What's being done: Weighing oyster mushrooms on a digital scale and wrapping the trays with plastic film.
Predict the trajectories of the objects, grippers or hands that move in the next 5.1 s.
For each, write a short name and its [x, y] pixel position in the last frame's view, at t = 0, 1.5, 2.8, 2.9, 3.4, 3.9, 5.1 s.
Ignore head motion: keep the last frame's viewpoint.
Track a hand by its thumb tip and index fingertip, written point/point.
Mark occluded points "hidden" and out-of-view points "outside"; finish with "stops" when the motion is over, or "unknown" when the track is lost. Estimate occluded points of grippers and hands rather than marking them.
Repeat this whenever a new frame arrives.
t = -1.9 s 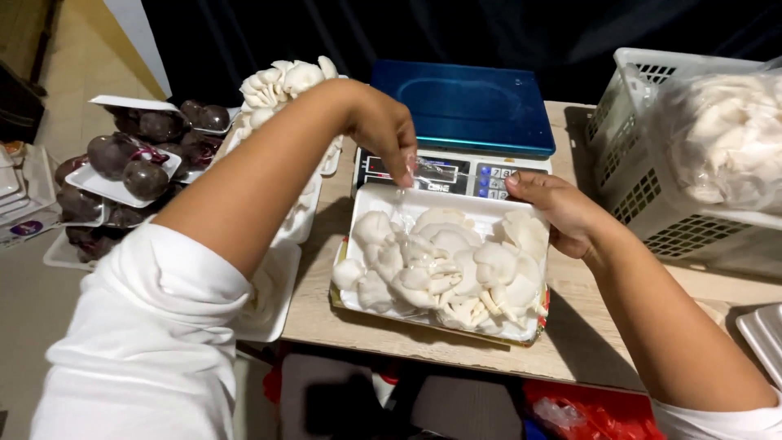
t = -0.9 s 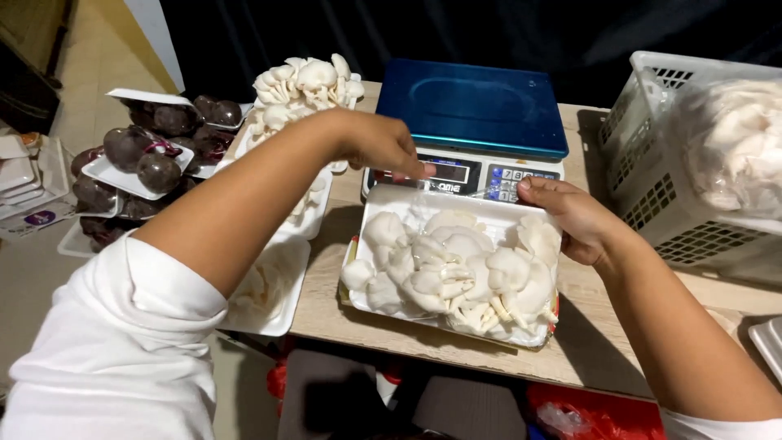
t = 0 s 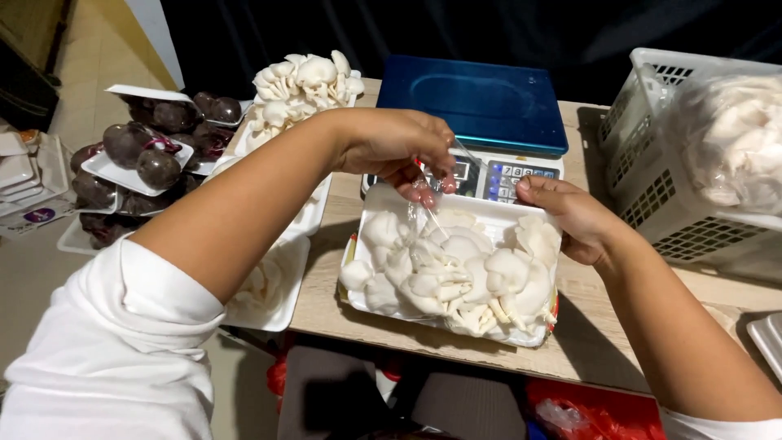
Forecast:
left hand: [452, 161]/[454, 157] [436, 138]/[439, 139] [397, 167]/[413, 137] [376, 159]/[393, 138] [405, 103]/[408, 119] [387, 119]/[389, 130] [376, 172]/[378, 181]
right hand: [514, 186]/[513, 201] [516, 187]/[513, 201] [514, 191]/[520, 203] [514, 192]/[522, 203] [513, 191]/[520, 199] [517, 189]/[524, 200] [538, 215]/[531, 211]

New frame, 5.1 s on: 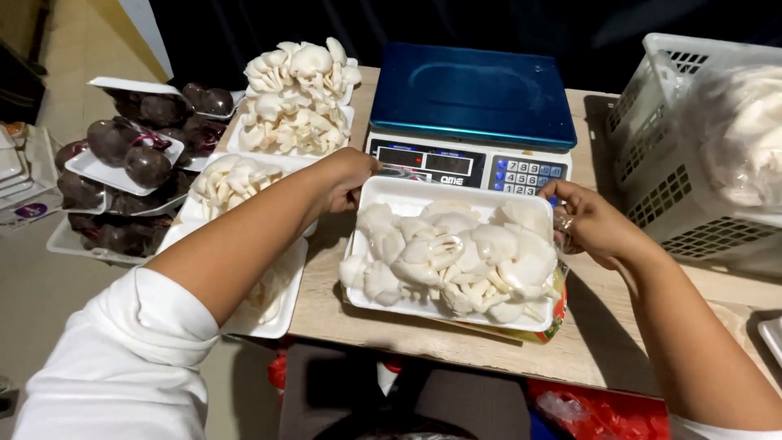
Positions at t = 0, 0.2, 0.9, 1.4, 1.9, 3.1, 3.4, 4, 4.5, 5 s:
white foam tray of oyster mushrooms with clear film: [452, 253] [451, 256] [454, 259] [456, 260] [456, 255] [456, 258] [457, 259] [464, 283] [458, 340] [454, 343]
yellow Bliss plastic film roll: [547, 328] [547, 328] [547, 328] [547, 328] [547, 328] [547, 328] [547, 328] [492, 267] [462, 234] [472, 239]
left hand: [377, 167]/[379, 176] [377, 177]/[376, 178] [384, 191]/[389, 191] [367, 204]/[357, 206] [374, 220]/[363, 223] [377, 168]/[407, 201] [374, 171]/[407, 198] [385, 189]/[391, 209] [387, 255]/[396, 264] [383, 259]/[402, 272]
right hand: [547, 212]/[540, 208] [551, 224]/[534, 220] [557, 197]/[536, 206] [542, 203]/[524, 215] [532, 193]/[529, 229] [563, 197]/[563, 243] [610, 217]/[571, 246] [545, 238]/[528, 241] [546, 208]/[542, 208] [592, 305]/[546, 308]

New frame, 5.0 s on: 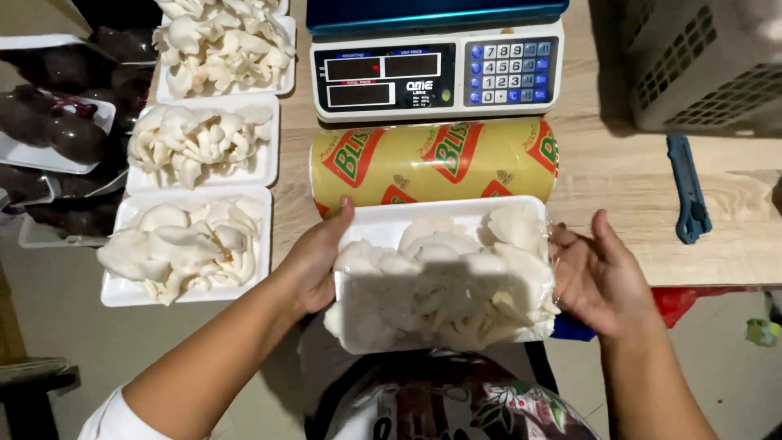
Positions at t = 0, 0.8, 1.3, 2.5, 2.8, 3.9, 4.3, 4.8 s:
white foam tray of oyster mushrooms with clear film: [444, 274] [455, 280] [447, 281] [442, 286] [442, 288] [436, 279] [436, 285] [437, 289]
blue utility knife: [688, 188] [688, 188] [688, 188] [688, 188] [688, 188] [636, 201] [632, 213] [639, 129]
left hand: [350, 198]/[377, 208] [365, 199]/[391, 226] [368, 210]/[379, 242] [371, 211]/[398, 226] [371, 215]/[400, 235] [364, 210]/[399, 207] [365, 217]/[399, 212] [363, 218]/[399, 213]
right hand: [593, 207]/[541, 219] [560, 176]/[482, 171] [552, 181]/[475, 184] [526, 219]/[484, 221] [523, 216]/[482, 222] [628, 261]/[616, 221] [644, 242]/[634, 253] [634, 190]/[631, 168]

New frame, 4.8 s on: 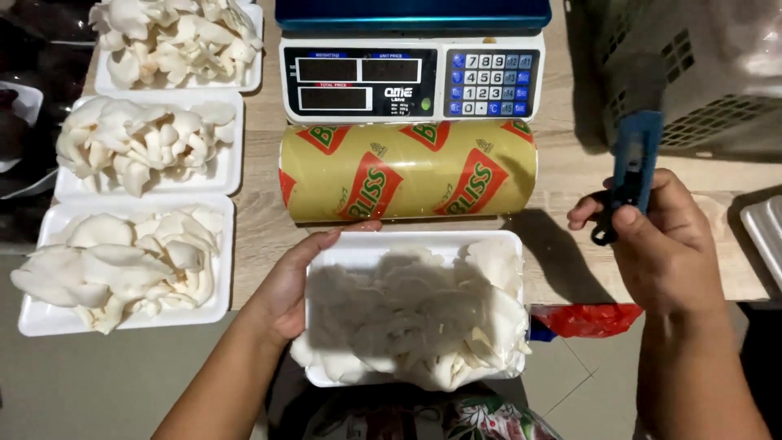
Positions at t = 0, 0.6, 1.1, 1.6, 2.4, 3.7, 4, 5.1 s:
white foam tray of oyster mushrooms with clear film: [415, 308] [412, 312] [411, 314] [409, 314] [413, 319] outside outside outside
blue utility knife: [633, 159] [544, 206] [462, 220] [625, 186] [372, 199] [597, 219] stops
left hand: [337, 233]/[375, 226] [331, 234]/[372, 227] [330, 234]/[371, 230] [326, 228]/[367, 231] [320, 231]/[361, 243] [298, 410]/[363, 367] [309, 438]/[374, 394] [309, 422]/[366, 389]
right hand: [616, 213]/[613, 190] [583, 212]/[597, 209] [497, 218]/[495, 200] [652, 198]/[655, 157] [407, 160]/[390, 166] [463, 327]/[398, 344] [429, 356]/[417, 362] [462, 362]/[411, 358]

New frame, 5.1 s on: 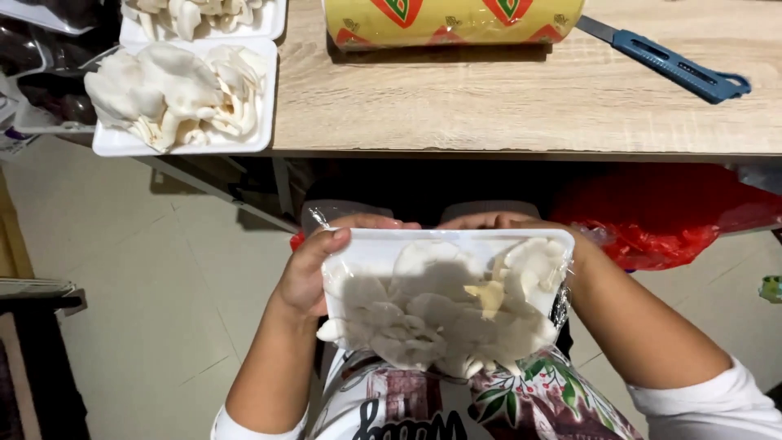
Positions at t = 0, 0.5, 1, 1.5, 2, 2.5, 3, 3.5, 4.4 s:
white foam tray of oyster mushrooms with clear film: [445, 297] [444, 301] [448, 303] [445, 304] [461, 311] [471, 326] [459, 286] [413, 268] [385, 260]
left hand: [344, 232]/[401, 222] [341, 237]/[398, 229] [350, 239]/[404, 232] [348, 238]/[402, 231] [356, 245]/[402, 243] [360, 254]/[404, 253] [365, 229]/[387, 224] [420, 184]/[434, 179] [359, 185]/[386, 213]
right hand: [501, 214]/[447, 226] [497, 220]/[491, 226] [476, 202]/[466, 195] [479, 238]/[467, 240] [534, 221]/[533, 222] [583, 264]/[569, 273] [540, 205]/[550, 214] [458, 184]/[459, 191] [462, 257]/[464, 239]

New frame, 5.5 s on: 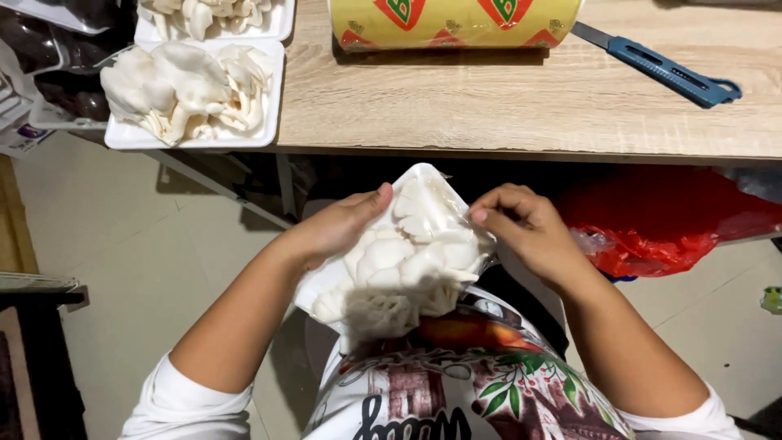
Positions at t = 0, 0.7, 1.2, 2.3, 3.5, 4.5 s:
white foam tray of oyster mushrooms with clear film: [397, 257] [401, 260] [404, 263] [402, 260] [411, 266] [431, 246]
left hand: [381, 184]/[395, 203] [387, 192]/[400, 208] [386, 195]/[400, 213] [391, 190]/[412, 215] [466, 207]/[466, 192] [479, 134]/[475, 145]
right hand: [475, 213]/[472, 214] [504, 179]/[496, 192] [513, 186]/[508, 198] [510, 212]/[500, 238] [490, 193]/[484, 220] [512, 165]/[509, 192]

